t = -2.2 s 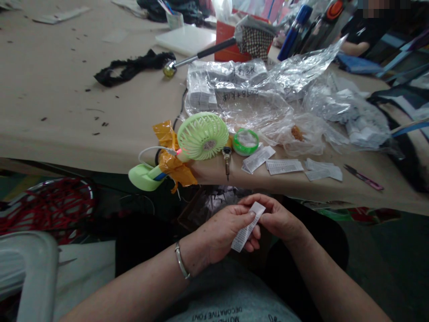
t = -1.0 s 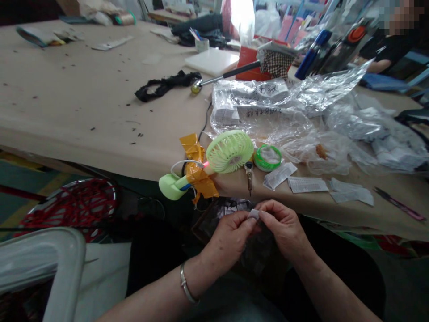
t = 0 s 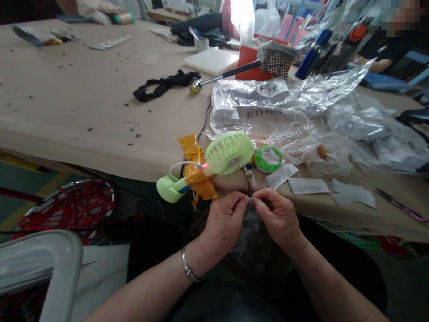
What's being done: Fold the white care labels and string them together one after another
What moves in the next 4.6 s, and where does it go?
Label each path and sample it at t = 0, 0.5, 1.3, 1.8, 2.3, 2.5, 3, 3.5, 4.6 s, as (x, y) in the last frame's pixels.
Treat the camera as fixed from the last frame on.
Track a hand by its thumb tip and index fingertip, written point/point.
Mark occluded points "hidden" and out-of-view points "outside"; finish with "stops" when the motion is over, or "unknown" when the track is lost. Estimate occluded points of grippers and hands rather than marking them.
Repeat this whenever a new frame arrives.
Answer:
white care label: hidden hidden (279, 206) (272, 226) (276, 229) (275, 228) (276, 228) (270, 230) (261, 242)
white care label: hidden hidden hidden hidden (307, 198) (280, 223) (272, 239) hidden hidden
left hand: (247, 201)/(252, 207) (248, 205)/(253, 210) (273, 205)/(282, 214) (278, 211)/(281, 213) (283, 214)/(288, 217) (289, 216)/(291, 216) (287, 215)/(287, 217) (277, 216)/(280, 219) (277, 229)/(271, 235)
right hand: (255, 200)/(253, 204) (258, 207)/(255, 201) (284, 219)/(278, 217) (301, 202)/(301, 188) (309, 211)/(305, 207) (285, 238)/(278, 238) (284, 241)/(277, 235) (346, 211)/(341, 203) (266, 258)/(256, 256)

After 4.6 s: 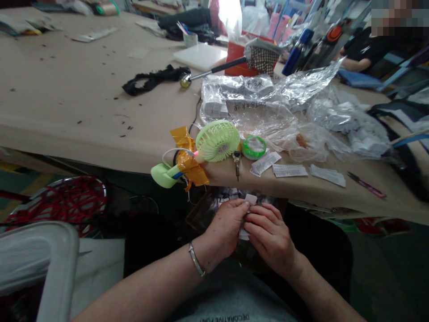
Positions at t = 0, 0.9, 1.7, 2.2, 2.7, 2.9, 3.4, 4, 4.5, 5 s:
white care label: (247, 216) (246, 250) (237, 237) (233, 229) (238, 192) (237, 191) (238, 189) (237, 187) hidden hidden
left hand: (260, 204)/(255, 210) (262, 236)/(262, 252) (250, 222)/(253, 234) (245, 214)/(249, 224) (237, 191)/(242, 195) (236, 187)/(240, 193) (235, 184)/(240, 190) (235, 183)/(239, 191) (225, 220)/(228, 213) (207, 254)/(214, 242)
right hand: (251, 230)/(242, 229) (259, 245)/(242, 219) (249, 222)/(241, 209) (244, 208)/(243, 211) (241, 189)/(241, 194) (242, 187)/(240, 191) (243, 184)/(241, 187) (243, 183)/(242, 187) (271, 224)/(267, 219) (318, 277)/(310, 266)

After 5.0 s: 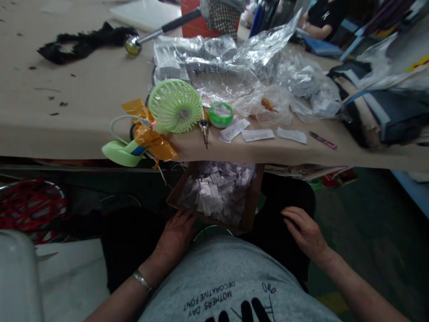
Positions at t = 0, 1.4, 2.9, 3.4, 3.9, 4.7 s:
white care label: hidden hidden hidden hidden (232, 127) (232, 154)
left hand: (191, 229)/(197, 217) (195, 237)/(197, 222) unknown

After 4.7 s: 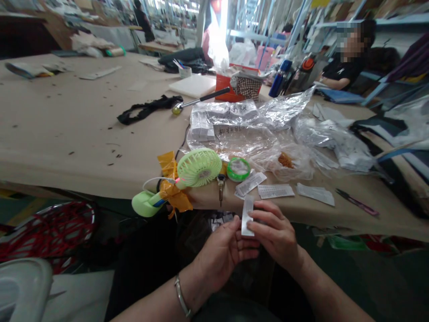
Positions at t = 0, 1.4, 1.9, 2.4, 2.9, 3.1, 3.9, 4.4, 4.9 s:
white care label: (247, 217) (243, 243) (236, 245) (234, 248) (227, 249) (226, 250) (224, 259) (220, 260) (216, 254)
white care label: (276, 191) (243, 247) hidden hidden hidden hidden hidden hidden hidden
white care label: (316, 193) (316, 193) (316, 193) (313, 202) (226, 253) hidden hidden hidden hidden
left hand: (244, 220)/(253, 227) (254, 228)/(258, 232) (245, 230)/(247, 232) (242, 232)/(246, 234) (237, 236)/(238, 234) (233, 232)/(235, 235) (236, 241)/(238, 252) (233, 238)/(234, 250) (229, 236)/(230, 249)
right hand: (253, 228)/(247, 229) (249, 250)/(245, 254) (299, 208)/(307, 191) (316, 213)/(311, 210) (235, 257)/(229, 261) (234, 258)/(229, 263) (230, 236)/(224, 224) (231, 234)/(227, 225) (224, 229)/(225, 233)

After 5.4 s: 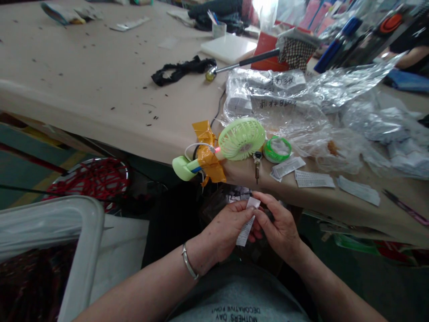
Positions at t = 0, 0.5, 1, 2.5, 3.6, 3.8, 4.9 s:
white care label: (247, 222) (250, 212) (256, 193) hidden hidden hidden hidden
white care label: hidden hidden hidden (288, 165) (273, 209) (273, 212) (274, 225)
white care label: hidden hidden hidden (315, 178) (315, 178) (315, 178) (272, 227)
left hand: (263, 209)/(263, 214) (262, 203)/(262, 215) (258, 193)/(261, 199) (253, 194)/(257, 201) (280, 196)/(283, 200) (281, 200)/(283, 202) (291, 213)/(288, 215)
right hand: (258, 211)/(252, 196) (257, 200)/(256, 203) (260, 191)/(259, 194) (270, 192)/(269, 186) (281, 224)/(274, 224) (296, 208)/(294, 195) (275, 236)/(268, 241)

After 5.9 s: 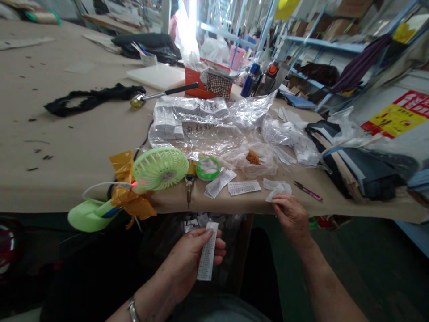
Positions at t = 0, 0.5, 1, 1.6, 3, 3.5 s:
white care label: (208, 251) (196, 255) (187, 260) (190, 263) (181, 270) (181, 265)
white care label: (276, 192) (195, 256) hidden hidden hidden hidden
left hand: (216, 232)/(219, 234) (210, 235)/(209, 236) (203, 236)/(203, 239) (206, 238)/(209, 246) (201, 244)/(202, 253) (200, 246)/(201, 259)
right hand: (275, 204)/(271, 202) (205, 263)/(200, 269) (201, 267)/(192, 270) (203, 243)/(196, 229) (198, 240)/(191, 231) (195, 244)/(192, 231)

